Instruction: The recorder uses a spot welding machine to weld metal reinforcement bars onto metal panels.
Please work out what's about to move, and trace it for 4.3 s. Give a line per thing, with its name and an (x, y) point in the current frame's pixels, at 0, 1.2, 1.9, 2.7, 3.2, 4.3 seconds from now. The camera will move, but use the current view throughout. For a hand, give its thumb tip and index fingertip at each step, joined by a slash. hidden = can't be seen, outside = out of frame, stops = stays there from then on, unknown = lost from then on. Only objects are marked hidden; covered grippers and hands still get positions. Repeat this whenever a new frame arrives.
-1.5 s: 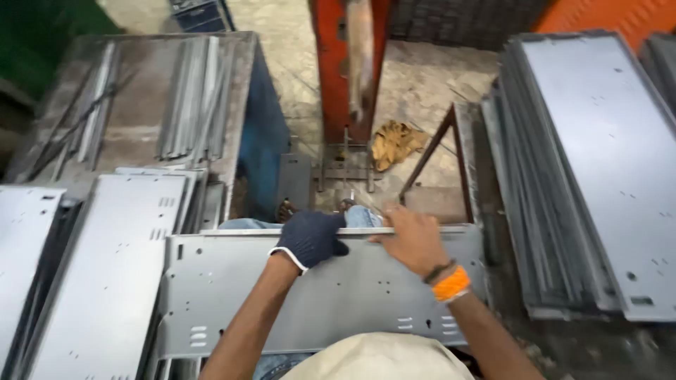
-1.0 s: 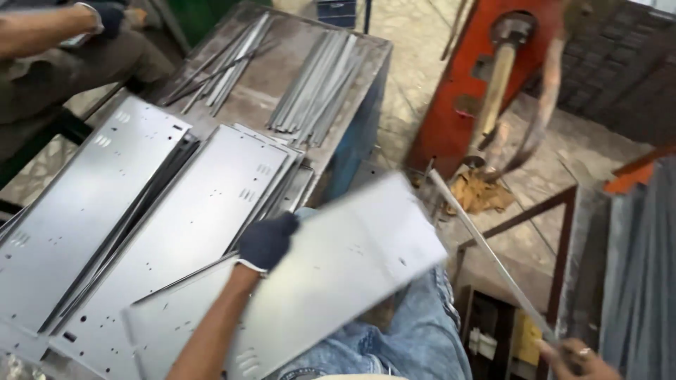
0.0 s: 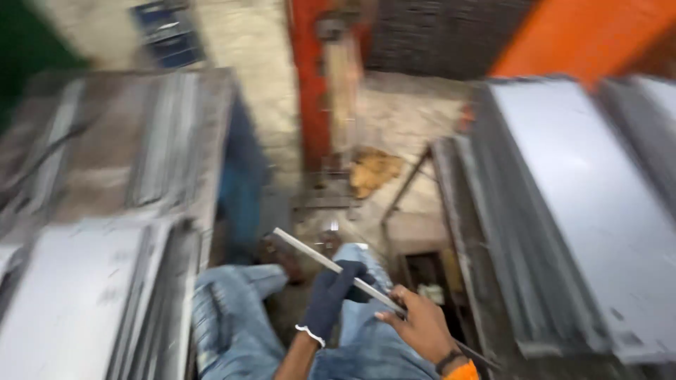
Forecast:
grey vented metal panel: (586, 206) (549, 231) (398, 203) (347, 172) (333, 171) (353, 163)
long square metal bar: (375, 293) (533, 246) (477, 158) (411, 132) (345, 96) (387, 113)
left hand: (348, 265)/(360, 270) (511, 243)/(515, 241) (355, 258)/(354, 233) (232, 188)/(219, 101) (233, 131)/(229, 107) (168, 192)/(160, 192)
right hand: (377, 314)/(391, 297) (536, 253)/(541, 253) (467, 211)/(465, 191) (407, 136)/(417, 131) (354, 100)/(374, 93) (397, 120)/(410, 126)

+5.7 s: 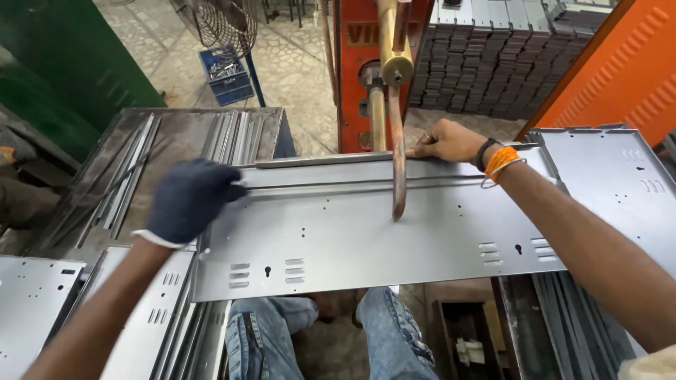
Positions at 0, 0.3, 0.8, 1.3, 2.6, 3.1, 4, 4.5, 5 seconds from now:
grey vented metal panel: (380, 227) (379, 224) (374, 221) (373, 221) (377, 217) (401, 289) (457, 290) (490, 293) (536, 292)
long square metal bar: (391, 155) (394, 154) (392, 152) (384, 152) (384, 152) (409, 209) (460, 210) (495, 212) (529, 206)
thin metal reinforcement strip: (370, 186) (383, 165) (383, 159) (371, 160) (375, 159) (403, 216) (454, 215) (494, 219) (528, 212)
left hand: (244, 190)/(237, 182) (283, 169)/(270, 157) (266, 159)/(259, 160) (245, 167)/(245, 161) (257, 167)/(258, 160) (268, 224)/(274, 207) (332, 214)/(327, 211) (359, 203)/(354, 161) (372, 176)/(369, 142)
right hand: (410, 152)/(420, 156) (413, 153)/(414, 149) (417, 156)/(419, 151) (411, 155)/(412, 147) (430, 154)/(437, 153) (462, 213)/(476, 214) (501, 219)/(541, 224) (532, 217)/(570, 225) (568, 212)/(600, 211)

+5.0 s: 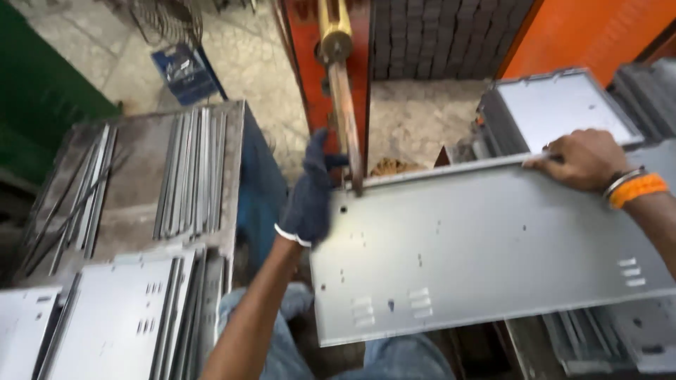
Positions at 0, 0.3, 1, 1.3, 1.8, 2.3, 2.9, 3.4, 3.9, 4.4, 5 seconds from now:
grey vented metal panel: (502, 245) (453, 263) (309, 289) (313, 280) (268, 316) (239, 311) (225, 323) (236, 330) outside outside outside
long square metal bar: (491, 164) (447, 171) (317, 191) (313, 196) (288, 197) (255, 214) (250, 216) (246, 216) (330, 314) (338, 319) (408, 306)
thin metal reinforcement strip: (491, 170) (438, 189) (314, 207) (313, 209) (279, 225) (246, 233) hidden hidden hidden hidden hidden
left hand: (326, 157)/(321, 123) (315, 183)/(312, 158) (285, 210)/(275, 181) (329, 199)/(321, 197) (315, 200)/(302, 200) (278, 211)/(267, 214) (264, 220)/(253, 221) (262, 227)/(249, 229) (354, 313)/(343, 309) (360, 337)/(348, 314) (205, 362)/(207, 348)
right hand: (527, 164)/(556, 158) (488, 168)/(520, 167) (392, 184)/(414, 186) (382, 187)/(406, 188) (376, 187)/(383, 181) (406, 182)/(406, 183) (385, 185)/(392, 187) (394, 186)/(393, 184) (418, 313)/(412, 283) (389, 325)/(398, 301) (463, 345)/(471, 344)

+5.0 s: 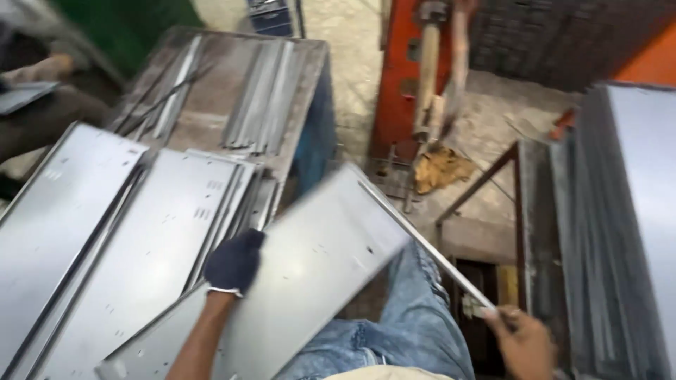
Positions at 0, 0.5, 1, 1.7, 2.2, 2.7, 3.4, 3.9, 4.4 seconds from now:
grey vented metal panel: (280, 290) (141, 280) (173, 207) stops
grey vented metal panel: (650, 201) (650, 201) (650, 201) (650, 201) (665, 224) (659, 235) (504, 203) (437, 187) (438, 149)
long square metal bar: (444, 264) (335, 233) (454, 243) (660, 255) (662, 218) outside (594, 174) (521, 171) (600, 146)
thin metal reinforcement strip: hidden (100, 246) (140, 193) stops
left hand: (256, 245)/(259, 236) (139, 221)/(130, 213) (453, 244)/(462, 251) (630, 305)/(631, 286) (626, 258)/(651, 272) (605, 284)/(616, 258) (456, 239)/(463, 205) (381, 236)/(382, 201) (332, 143)/(322, 82)
right hand: (488, 311)/(494, 315) (375, 259)/(383, 258) (467, 289)/(483, 289) (638, 268)/(657, 279) (647, 245)/(644, 245) outside (590, 210)/(598, 204) (526, 196)/(531, 188) (579, 147)/(592, 142)

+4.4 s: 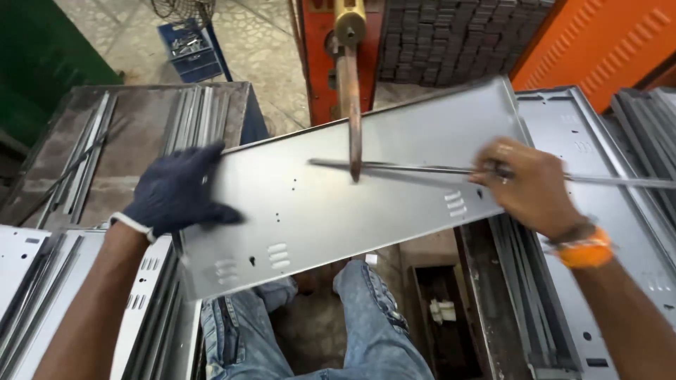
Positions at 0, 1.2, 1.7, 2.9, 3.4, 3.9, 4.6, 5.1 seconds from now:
grey vented metal panel: (354, 190) (375, 208) (365, 191) (358, 194) (350, 188) stops
long square metal bar: (486, 172) (408, 144) (400, 138) (387, 130) (361, 119) (365, 122) (354, 119) (342, 121)
thin metal reinforcement strip: hidden hidden hidden hidden (104, 179) (281, 176) (345, 129) (339, 128)
left hand: (238, 211)/(218, 149) (158, 142)/(164, 143) (209, 209)/(206, 203) (197, 202)/(199, 202) (23, 297)/(22, 267) (124, 195)/(142, 186) (226, 138)/(213, 131) (204, 140)/(207, 136)
right hand: (469, 175)/(479, 168) (399, 143)/(406, 143) (401, 143)/(411, 140) (393, 136)/(398, 130) (379, 118)/(381, 115) (379, 124)/(381, 118) (376, 123)/(374, 114) (370, 120)/(372, 113)

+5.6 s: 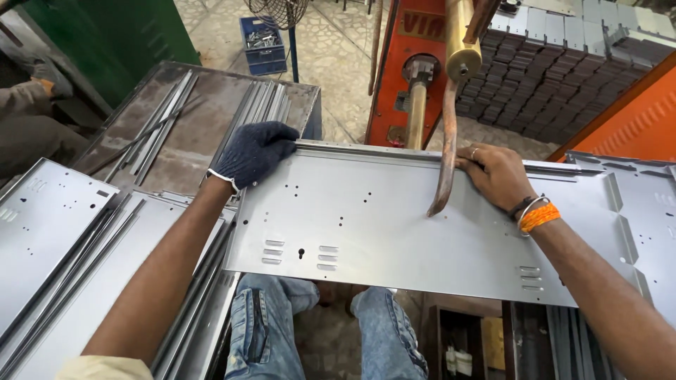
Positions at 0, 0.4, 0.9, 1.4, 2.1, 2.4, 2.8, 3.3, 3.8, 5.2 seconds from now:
grey vented metal panel: (423, 222) (418, 223) (426, 224) (427, 223) (421, 300) (445, 293) (489, 301) (536, 320) (570, 327) (365, 276)
long square metal bar: (433, 156) (433, 156) (445, 158) (440, 156) (446, 220) (472, 213) (505, 219) (541, 233) (562, 238) (388, 200)
thin metal reinforcement strip: (423, 163) (422, 163) (428, 164) (433, 161) (439, 225) (464, 218) (503, 225) (539, 241) (560, 244) (386, 206)
left hand: (293, 147)/(296, 138) (292, 147)/(296, 134) (302, 148)/(305, 141) (304, 151)/(304, 144) (306, 198)/(310, 185) (330, 195)/(329, 187) (367, 199)/(361, 196) (397, 204)/(403, 185) (411, 167)/(414, 143) (407, 215)/(397, 208)
right hand: (461, 162)/(459, 154) (460, 162)/(459, 156) (462, 162)/(462, 156) (501, 166)/(505, 168) (511, 226)/(520, 227) (533, 229)/(545, 232) (572, 239)/(585, 244) (593, 251)/(612, 252) (632, 258)/(658, 267) (471, 220)/(491, 232)

